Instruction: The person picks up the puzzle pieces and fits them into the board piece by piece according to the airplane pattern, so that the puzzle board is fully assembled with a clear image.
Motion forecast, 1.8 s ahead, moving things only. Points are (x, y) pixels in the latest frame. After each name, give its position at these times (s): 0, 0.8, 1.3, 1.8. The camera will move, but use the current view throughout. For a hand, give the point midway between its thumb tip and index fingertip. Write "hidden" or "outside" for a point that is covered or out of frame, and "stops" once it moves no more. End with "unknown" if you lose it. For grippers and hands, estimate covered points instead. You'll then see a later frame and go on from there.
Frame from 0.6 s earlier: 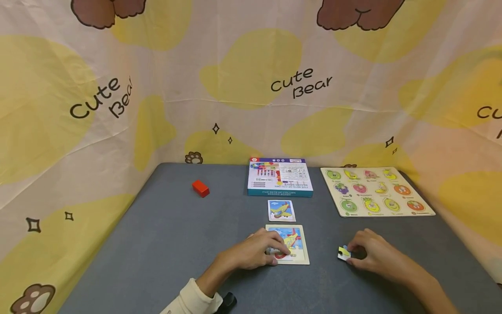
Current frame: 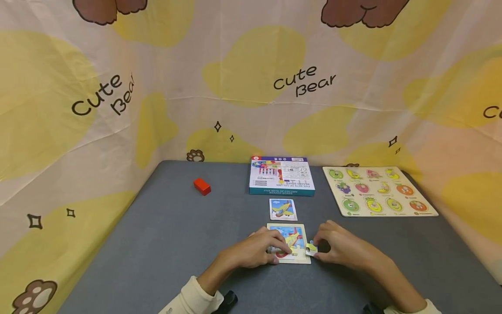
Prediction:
small yellow and white jigsaw piece: (311, 249) (299, 251) stops
right hand: (311, 254) (299, 254) (294, 255) (294, 255)

